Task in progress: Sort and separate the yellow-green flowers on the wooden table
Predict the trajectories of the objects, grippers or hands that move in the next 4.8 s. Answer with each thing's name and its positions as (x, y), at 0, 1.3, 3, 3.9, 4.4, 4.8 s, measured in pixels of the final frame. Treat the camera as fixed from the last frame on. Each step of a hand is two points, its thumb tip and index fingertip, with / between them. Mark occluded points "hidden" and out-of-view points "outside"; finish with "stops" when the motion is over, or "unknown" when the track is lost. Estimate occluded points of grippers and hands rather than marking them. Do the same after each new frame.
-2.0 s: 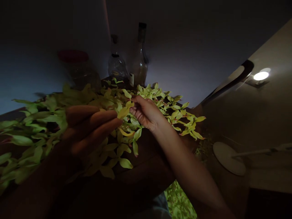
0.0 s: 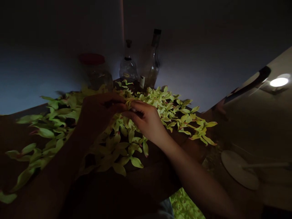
yellow-green flower sprig: (130, 104) (150, 94) (155, 94) (131, 98) (132, 103) (154, 96)
right hand: (126, 110)/(128, 116) (154, 89)/(151, 97) (158, 88)/(153, 94) (130, 106)/(127, 102) (137, 98)/(133, 99) (156, 89)/(154, 95)

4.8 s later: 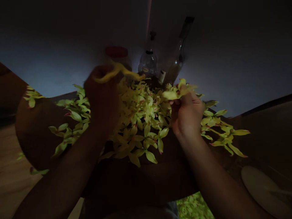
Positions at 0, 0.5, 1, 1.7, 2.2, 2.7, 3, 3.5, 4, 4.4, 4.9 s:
yellow-green flower sprig: (179, 91) (156, 88) (154, 91) (167, 89) (163, 95) (157, 93) (156, 97) (157, 100) (184, 87) (153, 91) (154, 92)
left hand: (111, 68)/(118, 76) (159, 94)/(155, 96) (152, 91)/(152, 96) (129, 71)/(129, 81) (146, 86)/(143, 87) (163, 96)/(154, 96) (159, 94)/(153, 95) (149, 81)/(140, 77) (113, 67)/(113, 65) (159, 94)/(156, 94) (153, 91)/(155, 88)
right hand: (183, 84)/(179, 91) (153, 99)/(153, 91) (152, 99)/(152, 93) (172, 86)/(167, 101) (168, 91)/(166, 90) (153, 103)/(152, 100) (152, 103)/(152, 102) (159, 94)/(157, 94) (189, 84)/(186, 92) (152, 102)/(147, 99) (152, 102)/(154, 94)

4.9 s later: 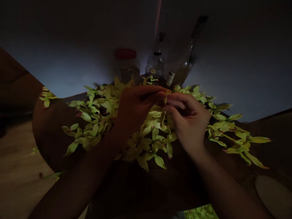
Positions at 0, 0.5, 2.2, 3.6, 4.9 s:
yellow-green flower sprig: (167, 95) (167, 98) (200, 91) (164, 96) (255, 85)
right hand: (164, 106)/(167, 98) (164, 105)/(169, 97) (199, 88)/(201, 90) (165, 103)/(166, 97) (269, 77)/(263, 83)

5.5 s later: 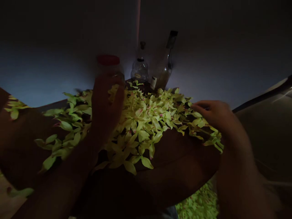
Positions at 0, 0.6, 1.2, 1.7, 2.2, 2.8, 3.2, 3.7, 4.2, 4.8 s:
yellow-green flower with broad petals: hidden hidden (173, 95) (149, 94) (152, 92) (145, 94) (141, 89) hidden hidden hidden
pile of yellow-green flowers: (137, 120) (137, 120) (137, 120) (137, 120) (137, 120) (137, 120) (137, 120) (137, 120) (132, 125) (126, 128)
left hand: (123, 88)/(125, 84) (128, 95)/(131, 89) (134, 94)/(137, 91) (139, 97)/(142, 107) (148, 107)/(150, 104) (145, 104)/(140, 113) (141, 99)/(141, 102) (147, 117)/(146, 115) (131, 116)/(134, 98) (127, 95)/(128, 92)
right hand: (192, 105)/(191, 106) (182, 114)/(180, 111) (175, 95)/(170, 91) (150, 94)/(150, 85) (156, 89)/(155, 87) (149, 94)/(152, 91) (144, 83)/(148, 82) (138, 79)/(140, 78) (151, 115)/(147, 113) (155, 103)/(153, 95)

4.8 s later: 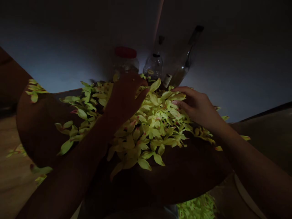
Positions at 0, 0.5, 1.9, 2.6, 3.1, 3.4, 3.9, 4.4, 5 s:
pile of yellow-green flowers: (148, 122) (154, 121) (158, 130) (157, 130) (156, 133) (154, 131) (159, 127) (156, 134) (157, 137)
small yellow flower: hidden hidden hidden hidden (119, 122) (159, 70) hidden hidden hidden
left hand: (147, 89)/(147, 86) (140, 132)/(156, 104) (136, 144)/(144, 137) (150, 151)/(149, 147) (132, 127)/(126, 118) (152, 74)/(143, 72) (146, 143)/(149, 122) (139, 134)/(139, 134) (129, 145)/(132, 134)
right hand: (173, 101)/(170, 92) (170, 128)/(162, 125) (186, 144)/(180, 134) (180, 165)/(177, 140) (195, 171)/(187, 146) (178, 166)/(172, 139) (177, 160)/(171, 138) (193, 154)/(184, 148) (205, 168)/(196, 151)

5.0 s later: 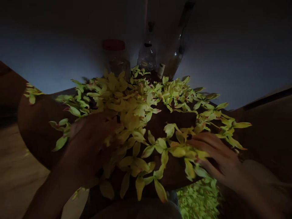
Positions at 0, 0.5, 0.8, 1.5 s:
left hand: (115, 137)/(119, 126) (122, 164)/(136, 146) (137, 165)/(142, 158) (144, 166)/(150, 165)
right hand: (197, 156)/(187, 140) (184, 161)/(177, 140) (187, 168)/(183, 145) (172, 160)/(162, 149)

